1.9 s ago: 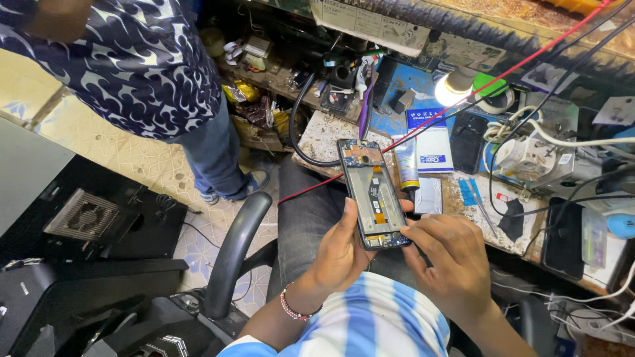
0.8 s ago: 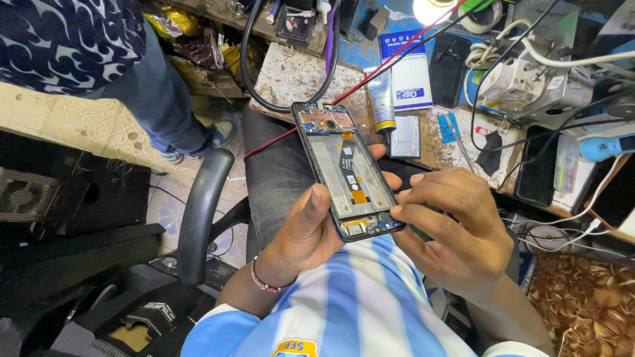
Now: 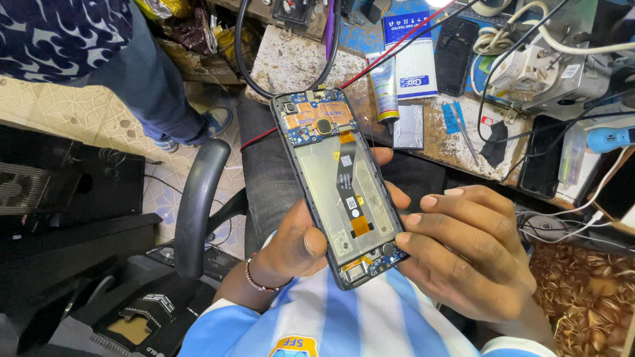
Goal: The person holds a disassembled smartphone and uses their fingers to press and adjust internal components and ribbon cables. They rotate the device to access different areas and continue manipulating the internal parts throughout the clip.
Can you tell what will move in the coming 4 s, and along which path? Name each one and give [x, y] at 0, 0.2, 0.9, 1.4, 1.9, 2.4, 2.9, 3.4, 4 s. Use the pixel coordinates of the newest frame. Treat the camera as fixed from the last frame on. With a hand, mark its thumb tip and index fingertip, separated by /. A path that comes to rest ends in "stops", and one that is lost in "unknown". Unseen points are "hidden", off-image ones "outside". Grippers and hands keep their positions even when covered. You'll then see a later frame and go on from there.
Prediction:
disassembled smartphone with exposed circuit boards: [338, 186] [340, 187] [339, 183] [323, 194] [324, 227] [315, 230] [315, 234] [312, 234] [325, 173]
left hand: [311, 243]/[383, 155] [313, 241]/[384, 156] [312, 234]/[377, 150] [318, 259]/[360, 152] [327, 303]/[357, 181] [330, 312]/[352, 185] [328, 325]/[352, 189] [327, 327]/[351, 192] [335, 233]/[383, 167]
right hand: [402, 259]/[404, 236] [400, 256]/[403, 237] [398, 235]/[397, 227] [396, 226]/[397, 229] [400, 270]/[412, 248] [398, 257]/[401, 254] [405, 283]/[413, 255] [406, 258]/[404, 261] [391, 240]/[407, 214]

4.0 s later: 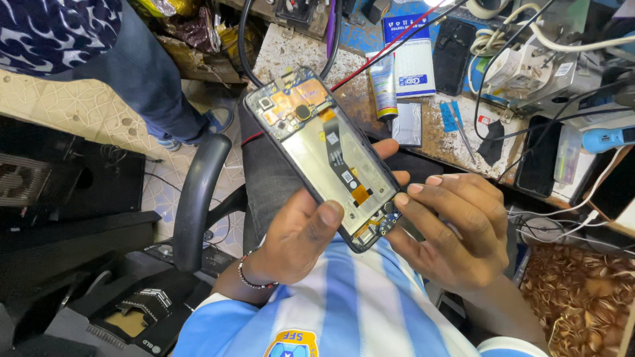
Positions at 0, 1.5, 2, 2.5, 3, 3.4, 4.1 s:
disassembled smartphone with exposed circuit boards: [325, 159] [351, 129] [348, 127] [351, 136] [353, 139] [355, 143] [344, 143]
left hand: [334, 211]/[381, 155] [370, 183]/[387, 137] [372, 192]/[388, 140] [377, 196]/[399, 153] [379, 203]/[396, 155] [381, 206]/[397, 152] [385, 195]/[393, 140]
right hand: [388, 225]/[403, 200] [403, 183]/[403, 159] [403, 193]/[396, 183] [403, 192]/[401, 186] [401, 182]/[397, 173] [403, 175]/[401, 166] [394, 162]/[403, 159]

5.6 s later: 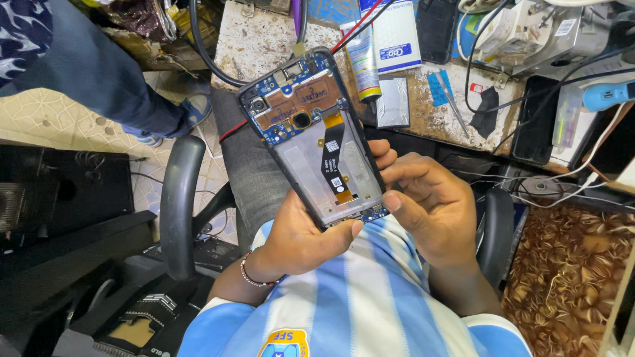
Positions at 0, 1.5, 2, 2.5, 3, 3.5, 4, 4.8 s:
disassembled smartphone with exposed circuit boards: [316, 146] [316, 154] [315, 153] [316, 164] [315, 170] [323, 176] [323, 173] [311, 184]
left hand: [363, 225]/[379, 161] [357, 182]/[367, 159] [360, 184]/[366, 163] [370, 190]/[374, 169] [368, 198]/[370, 171] [368, 202]/[351, 176] [359, 195]/[358, 167] [352, 190]/[354, 172]
right hand: [389, 199]/[384, 179] [377, 193]/[383, 185] [378, 194]/[384, 186] [375, 189]/[384, 189] [376, 191]/[385, 193] [378, 199]/[391, 200] [365, 195]/[380, 207] [352, 201]/[372, 214]

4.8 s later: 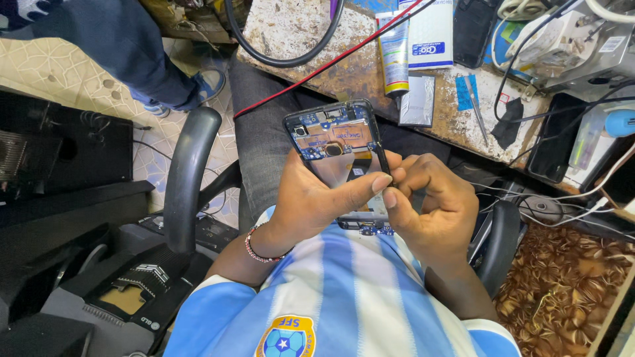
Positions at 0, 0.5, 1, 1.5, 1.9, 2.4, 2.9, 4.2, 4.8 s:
disassembled smartphone with exposed circuit boards: [341, 167] [336, 171] [337, 173] [342, 151] [344, 153] [344, 156] [341, 153] [352, 158] [345, 147]
left hand: [386, 178]/[389, 160] [374, 182]/[372, 155] [369, 176]/[364, 148] [368, 142]/[370, 127] [374, 144]/[375, 128] [378, 151]/[376, 131] [374, 148]/[369, 124] [419, 208]/[438, 177] [416, 208]/[424, 161]
right hand: [382, 190]/[397, 205] [375, 197]/[390, 206] [371, 197]/[383, 207] [415, 215]/[381, 203] [389, 216]/[372, 227] [394, 216]/[372, 212] [395, 214]/[374, 227] [436, 197]/[424, 172] [429, 197]/[412, 184]

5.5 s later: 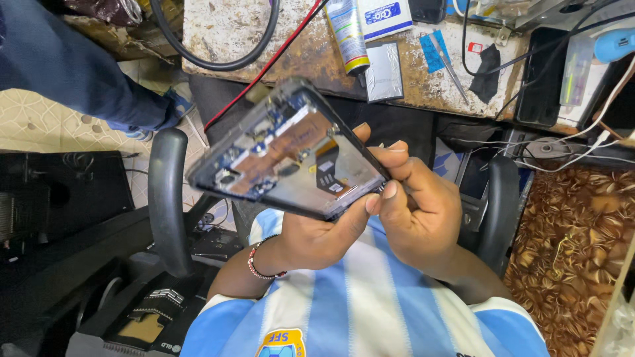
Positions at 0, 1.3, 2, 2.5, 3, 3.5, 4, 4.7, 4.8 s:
disassembled smartphone with exposed circuit boards: [296, 160] [301, 116] [307, 109] [303, 115] [303, 123] [308, 118] [292, 129] [287, 134] [286, 137]
left hand: [377, 200]/[394, 167] [364, 195]/[366, 129] [366, 202]/[365, 123] [367, 197]/[374, 152] [367, 205]/[376, 158] [370, 184]/[366, 156] [357, 171]/[347, 169] [342, 166]/[339, 153] [335, 162]/[337, 153]
right hand: [387, 183]/[371, 156] [381, 191]/[370, 155] [376, 198]/[371, 194] [389, 191]/[368, 164] [384, 190]/[371, 163] [372, 189]/[376, 200] [371, 193]/[371, 198] [363, 195]/[367, 198] [363, 195]/[367, 200]

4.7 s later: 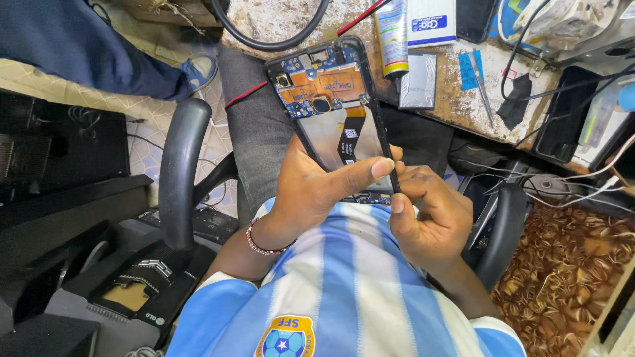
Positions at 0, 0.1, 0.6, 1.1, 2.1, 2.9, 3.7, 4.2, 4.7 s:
disassembled smartphone with exposed circuit boards: [334, 124] [333, 126] [324, 137] [318, 145] [365, 167] [368, 175] [368, 174] [374, 160] [363, 163]
left hand: [390, 163]/[386, 150] [385, 158]/[385, 150] [367, 144]/[359, 125] [357, 141]/[357, 126] [394, 167]/[388, 139] [398, 177]/[394, 152] [399, 182]/[393, 154] [398, 181]/[392, 141] [398, 181]/[388, 145]
right hand: [398, 196]/[396, 201] [399, 196]/[396, 203] [388, 198]/[391, 203] [386, 196]/[387, 210] [416, 171]/[407, 167] [410, 182]/[410, 178] [413, 176]/[422, 156] [413, 166]/[434, 148] [410, 184]/[410, 177]

